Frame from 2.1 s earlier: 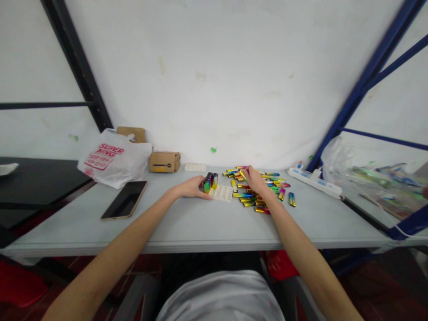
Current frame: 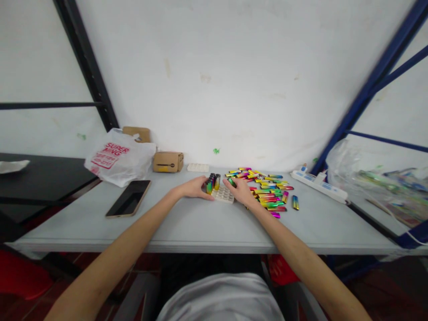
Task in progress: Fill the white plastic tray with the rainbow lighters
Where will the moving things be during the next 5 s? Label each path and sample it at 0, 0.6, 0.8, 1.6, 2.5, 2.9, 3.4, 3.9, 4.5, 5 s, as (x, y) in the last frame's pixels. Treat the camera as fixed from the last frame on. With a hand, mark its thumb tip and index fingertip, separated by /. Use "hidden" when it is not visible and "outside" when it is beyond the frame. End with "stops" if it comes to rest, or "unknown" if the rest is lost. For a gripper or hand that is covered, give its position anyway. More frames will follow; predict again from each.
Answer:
green and gold lighter: (231, 181) (232, 180) (232, 180) (223, 182) (220, 185) stops
right hand: (224, 180)/(232, 189) (225, 180)/(231, 187) (226, 179)/(229, 185) (218, 185)/(223, 188) (217, 184)/(222, 187) (216, 185)/(221, 186) (227, 180)/(231, 186) (253, 176)/(249, 170) (248, 180)/(247, 175) (248, 176)/(245, 176)

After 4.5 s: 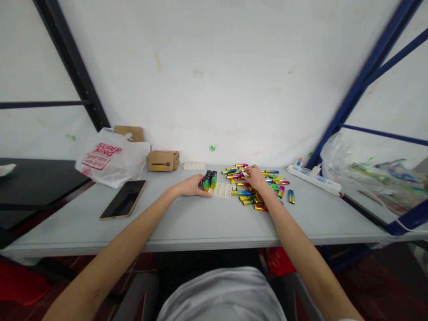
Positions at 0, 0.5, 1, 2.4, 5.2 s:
rainbow metallic lighter: (246, 173) (243, 172) (240, 167) (231, 176) hidden
right hand: (245, 176)/(244, 172) (244, 172)/(242, 172) (240, 163)/(234, 169) (232, 167)/(227, 177) (276, 155)/(266, 178)

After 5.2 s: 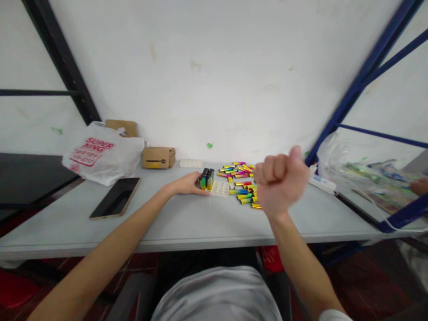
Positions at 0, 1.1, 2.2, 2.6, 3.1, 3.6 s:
magenta and gold lighter: hidden hidden (235, 172) (232, 175) (220, 181) (213, 184)
right hand: (277, 153)/(265, 177) (240, 175)/(241, 177) (233, 162)/(234, 177) (229, 170)/(234, 179) (219, 174)/(218, 177) (211, 184)/(213, 185)

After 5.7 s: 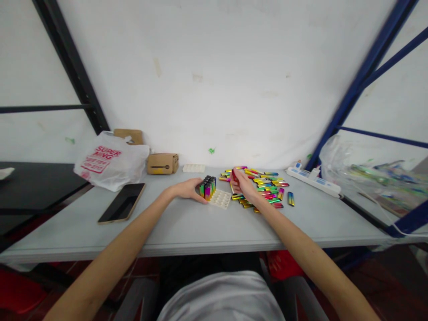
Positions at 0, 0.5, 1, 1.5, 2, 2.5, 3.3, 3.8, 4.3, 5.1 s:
red and gold lighter: (234, 177) (232, 181) (224, 182) (220, 187) stops
right hand: (234, 169)/(233, 179) (230, 171)/(232, 186) (224, 178)/(224, 182) (218, 184)/(223, 184) (228, 178)/(227, 183) (223, 177)/(224, 172) (240, 164)/(240, 163) (247, 165)/(246, 165) (244, 168)/(242, 168) (250, 185)/(246, 186)

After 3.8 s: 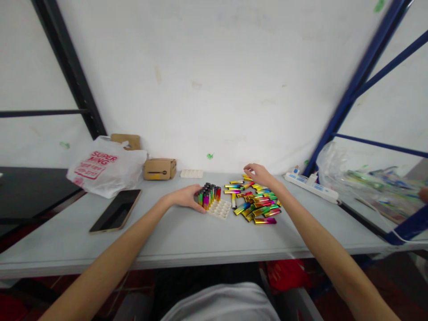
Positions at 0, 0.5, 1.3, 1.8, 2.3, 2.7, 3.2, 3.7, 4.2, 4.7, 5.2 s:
left hand: (205, 213)/(204, 196) (205, 213)/(203, 197) (209, 207)/(205, 194) (186, 226)/(183, 206) (168, 238)/(169, 225) (166, 238)/(168, 226) (163, 235)/(163, 228) stops
right hand: (246, 171)/(244, 171) (243, 174)/(241, 174) (249, 192)/(245, 193) (264, 233)/(258, 228) (262, 229)/(259, 227) (262, 228)/(260, 225) (263, 230)/(260, 228) stops

